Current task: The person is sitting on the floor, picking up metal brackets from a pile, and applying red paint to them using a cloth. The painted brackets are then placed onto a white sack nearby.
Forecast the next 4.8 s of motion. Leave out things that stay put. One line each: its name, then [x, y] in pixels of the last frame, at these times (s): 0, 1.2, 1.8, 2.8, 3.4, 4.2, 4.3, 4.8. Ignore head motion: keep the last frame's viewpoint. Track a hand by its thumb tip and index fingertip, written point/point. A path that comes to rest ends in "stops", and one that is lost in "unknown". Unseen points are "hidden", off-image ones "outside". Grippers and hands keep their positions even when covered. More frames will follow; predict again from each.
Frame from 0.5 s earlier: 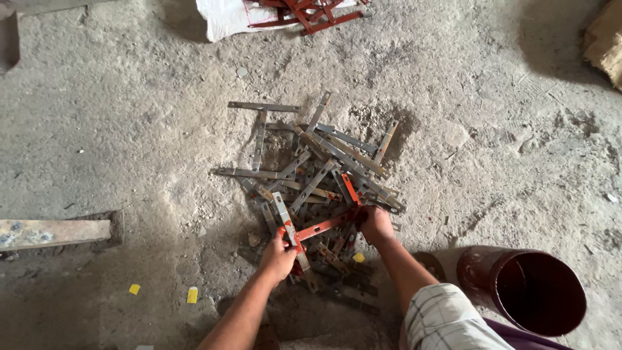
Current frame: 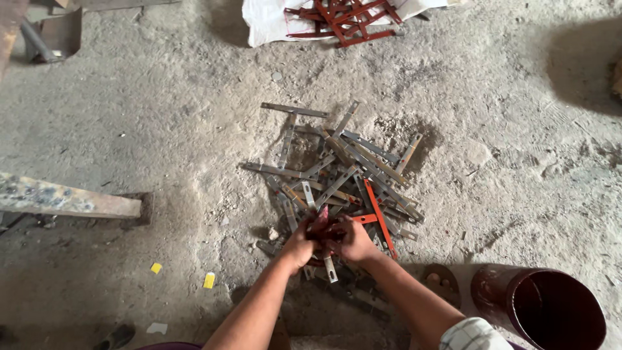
H-shaped metal bracket with red paint: [350, 222] [345, 220] [329, 222] [327, 223] [320, 225] [316, 230] stops
red paint-soaked cloth: [326, 231] [379, 249] [379, 200] [303, 247] [304, 284] [360, 219] [361, 218] [300, 227]
left hand: [325, 229]/[318, 210] [323, 222]/[326, 214] [302, 216]/[297, 203] [297, 221]/[300, 212] [292, 226]/[299, 216] [285, 239]/[286, 237] [287, 242]/[286, 240] [282, 244]/[285, 242]
right hand: [329, 238]/[324, 228] [376, 253]/[375, 253] [387, 201]/[382, 195] [309, 260]/[305, 249] [310, 298]/[303, 291] [364, 223]/[360, 221] [360, 225]/[357, 221] [308, 238]/[296, 231]

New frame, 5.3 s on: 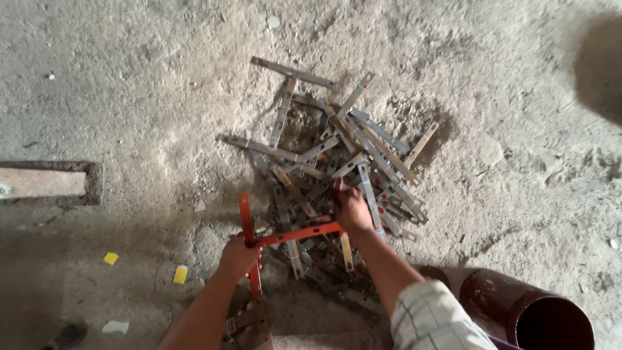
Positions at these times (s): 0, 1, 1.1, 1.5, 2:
H-shaped metal bracket with red paint: [296, 233] [295, 226] [296, 225] [306, 224] [361, 150]
red paint-soaked cloth: [339, 194] [342, 238] [346, 256] [409, 233] outside
left hand: [262, 246]/[256, 245] [263, 234]/[252, 233] [263, 233]/[252, 232] [278, 223]/[279, 226] [336, 132]/[343, 140]
right hand: [335, 200]/[333, 192] [336, 239]/[338, 228] [339, 261]/[338, 252] [401, 245]/[397, 228] [621, 273]/[613, 252]

